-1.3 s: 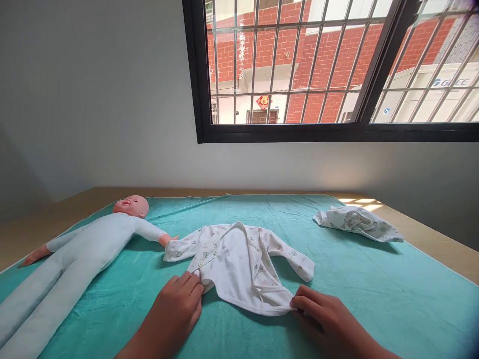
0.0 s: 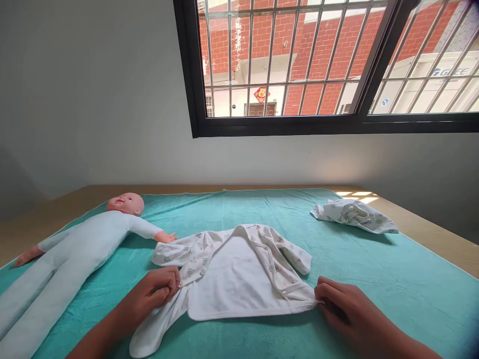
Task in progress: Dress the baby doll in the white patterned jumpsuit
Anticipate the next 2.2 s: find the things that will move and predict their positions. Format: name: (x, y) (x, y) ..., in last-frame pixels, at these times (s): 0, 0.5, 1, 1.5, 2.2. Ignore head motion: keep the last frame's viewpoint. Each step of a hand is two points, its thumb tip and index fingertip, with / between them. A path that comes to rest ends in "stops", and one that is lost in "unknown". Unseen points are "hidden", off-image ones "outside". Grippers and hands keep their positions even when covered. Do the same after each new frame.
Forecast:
left hand: (172, 287)/(163, 300) (180, 272)/(186, 268) (230, 347)/(239, 309) (211, 314)/(226, 310) (240, 358)/(246, 344)
right hand: (318, 304)/(323, 313) (299, 265)/(297, 248) (303, 226)/(302, 230) (312, 227)/(311, 227) (316, 233)/(311, 229)

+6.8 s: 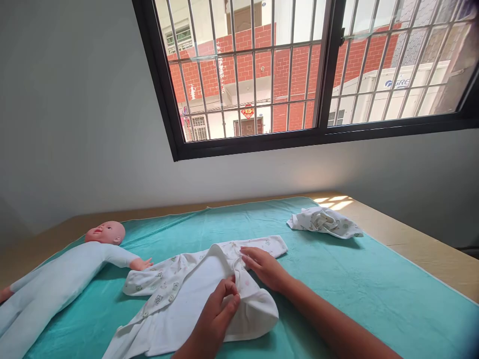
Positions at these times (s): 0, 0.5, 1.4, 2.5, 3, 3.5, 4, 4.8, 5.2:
white patterned baby top with snaps: (206, 286) (215, 290) (223, 292) (213, 296) (205, 298) (214, 288) (210, 288) (210, 291) (206, 290)
left hand: (237, 292)/(237, 298) (218, 252)/(226, 248) (237, 250)/(238, 249) (165, 297)/(174, 282) (165, 270)/(166, 277) (162, 257)/(166, 253) (137, 257)/(140, 260) (155, 291)/(147, 296) (139, 288)/(138, 275)
right hand: (243, 257)/(238, 257) (236, 332)/(237, 295) (263, 262)/(256, 255) (205, 275)/(195, 259) (188, 259)/(186, 262) (194, 239)/(188, 239) (193, 244)/(183, 244) stops

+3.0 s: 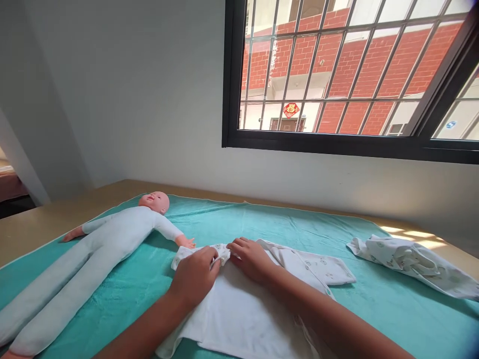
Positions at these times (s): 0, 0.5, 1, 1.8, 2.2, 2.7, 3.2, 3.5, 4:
white patterned baby top with snaps: (243, 299) (249, 289) (245, 288) (246, 291) (246, 291) (252, 297) stops
left hand: (217, 259)/(216, 266) (211, 243)/(213, 239) (187, 235)/(188, 238) (204, 276)/(197, 279) (200, 273)/(199, 258) (205, 318)/(221, 304) (203, 317)/(188, 317) (189, 318)/(174, 334) (227, 275)/(236, 260)
right hand: (235, 253)/(231, 255) (237, 231)/(230, 229) (237, 237)/(226, 234) (236, 237)/(226, 235) (236, 236)/(227, 234) (231, 245)/(224, 236) (230, 237)/(233, 246) (225, 236)/(227, 240) (237, 245)/(232, 240)

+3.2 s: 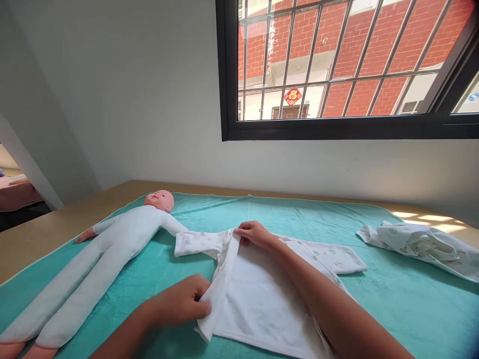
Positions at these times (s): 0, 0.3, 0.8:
left hand: (211, 311)/(197, 311) (198, 312)/(184, 327) (233, 270)/(242, 254)
right hand: (235, 232)/(239, 240) (230, 231)/(232, 234) (242, 239)/(237, 234)

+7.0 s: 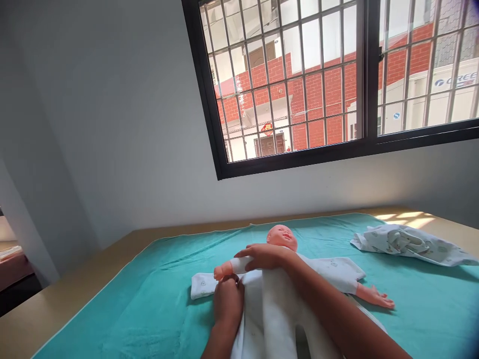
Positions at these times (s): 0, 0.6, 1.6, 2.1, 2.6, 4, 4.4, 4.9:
white patterned baby top with snaps: (251, 309) (247, 315) (334, 309) (322, 310) (311, 313) (314, 316) (318, 316) (332, 335)
baby doll with white cloth body: (281, 289) (288, 290) (293, 284) (285, 286) (270, 288) (274, 294) (283, 297) (272, 289)
left hand: (236, 283)/(241, 286) (222, 269)/(221, 274) (247, 270)/(243, 277) (247, 265)/(243, 271) (240, 256)/(237, 262) (269, 289)/(268, 278) (279, 280)/(284, 284) (328, 294)/(331, 284)
right hand: (248, 270)/(236, 259) (253, 266)/(241, 262) (291, 237)/(303, 259) (281, 246)/(275, 245) (270, 253)/(265, 243) (273, 258)/(262, 247) (284, 259)/(277, 256) (328, 277)/(332, 284)

